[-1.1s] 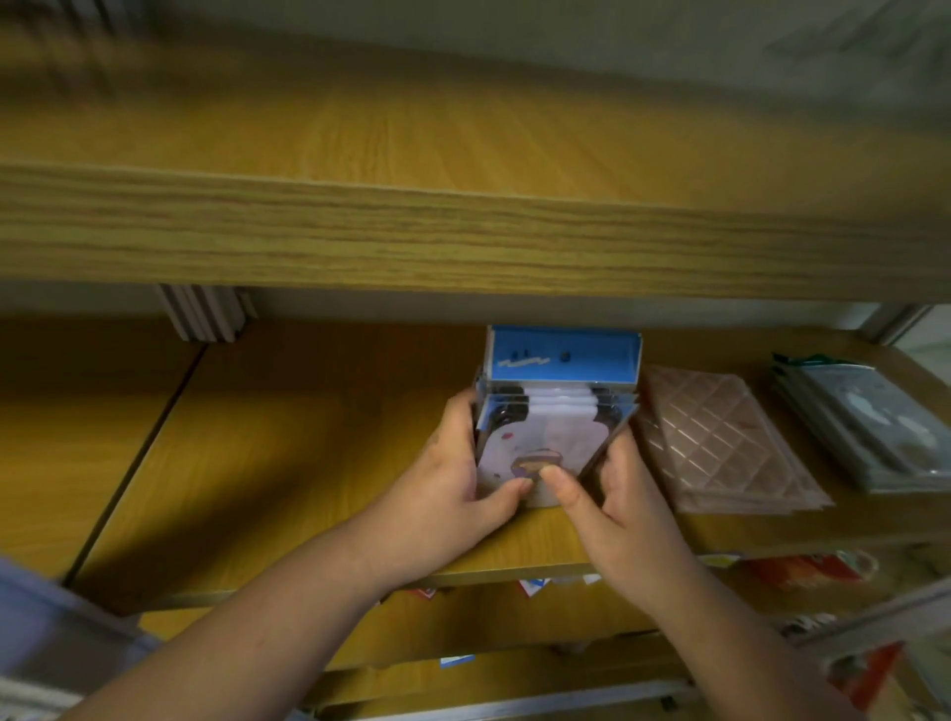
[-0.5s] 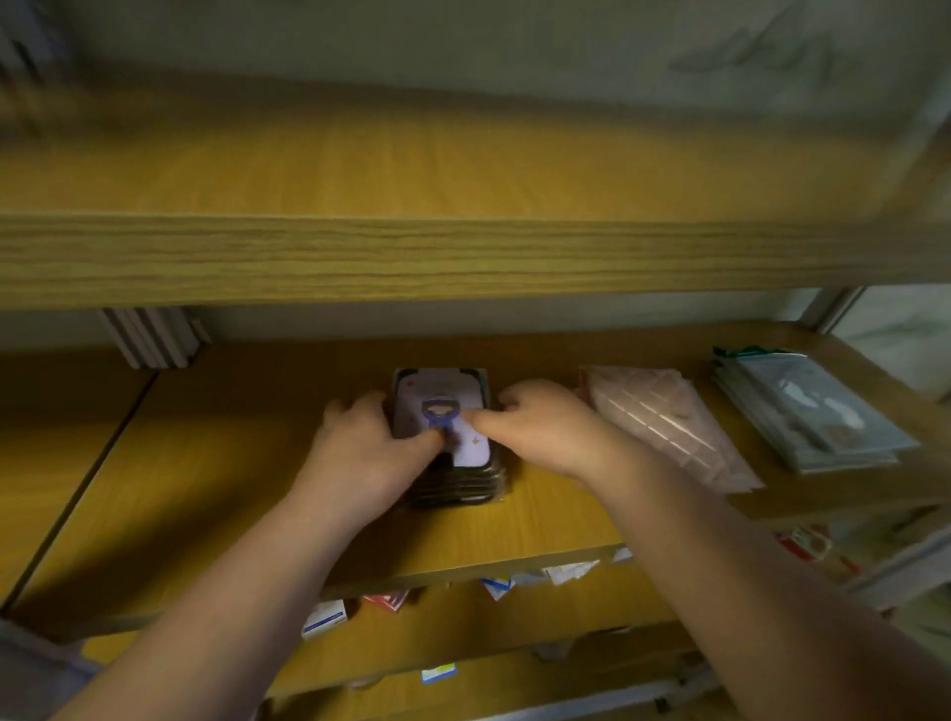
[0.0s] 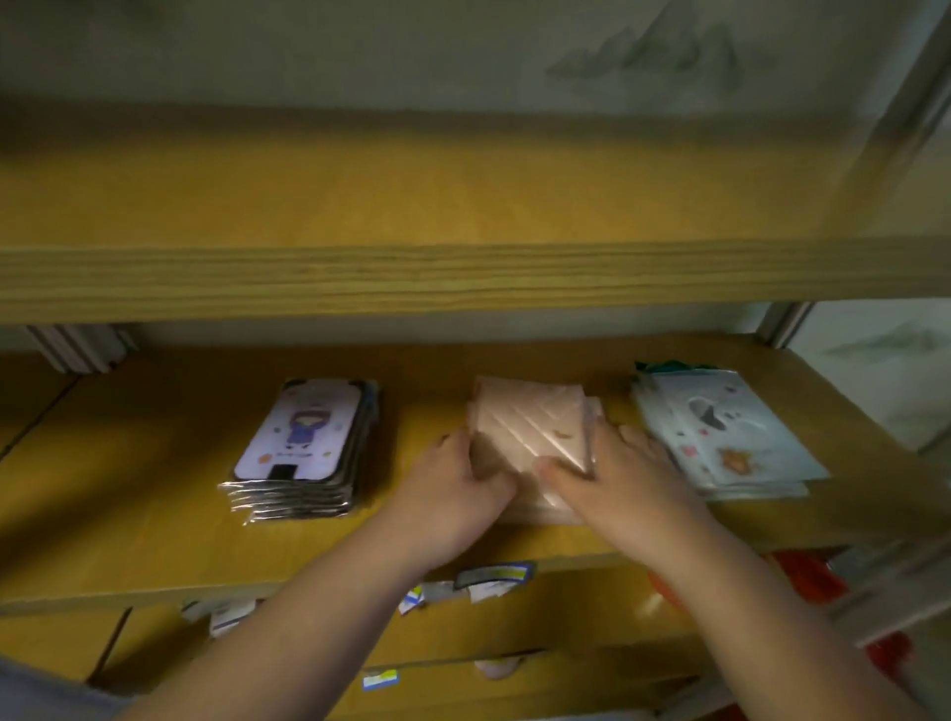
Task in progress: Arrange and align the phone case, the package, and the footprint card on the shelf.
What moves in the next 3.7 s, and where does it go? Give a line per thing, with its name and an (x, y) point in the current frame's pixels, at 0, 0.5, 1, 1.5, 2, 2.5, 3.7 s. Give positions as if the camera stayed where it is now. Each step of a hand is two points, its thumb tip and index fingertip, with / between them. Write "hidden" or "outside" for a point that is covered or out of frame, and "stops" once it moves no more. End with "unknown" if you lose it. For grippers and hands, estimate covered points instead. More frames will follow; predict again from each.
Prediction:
stack of pink quilted packages: (532, 443) (542, 450) (568, 417) (528, 414) (507, 436) (490, 440) (490, 440)
stack of footprint cards: (724, 430) (724, 430) (724, 430) (724, 430) (724, 430) (705, 425) (752, 387)
left hand: (521, 476)/(494, 446) (524, 429)/(511, 434) (555, 426)/(524, 378) (535, 441)/(501, 411) (508, 429)/(451, 393) (728, 446)/(702, 413) (789, 431)/(739, 368)
right hand: (539, 459)/(586, 411) (549, 461)/(574, 404) (582, 414)/(590, 389) (536, 416)/(540, 402) (518, 409)/(548, 415) (741, 413)/(752, 427) (814, 407)/(845, 357)

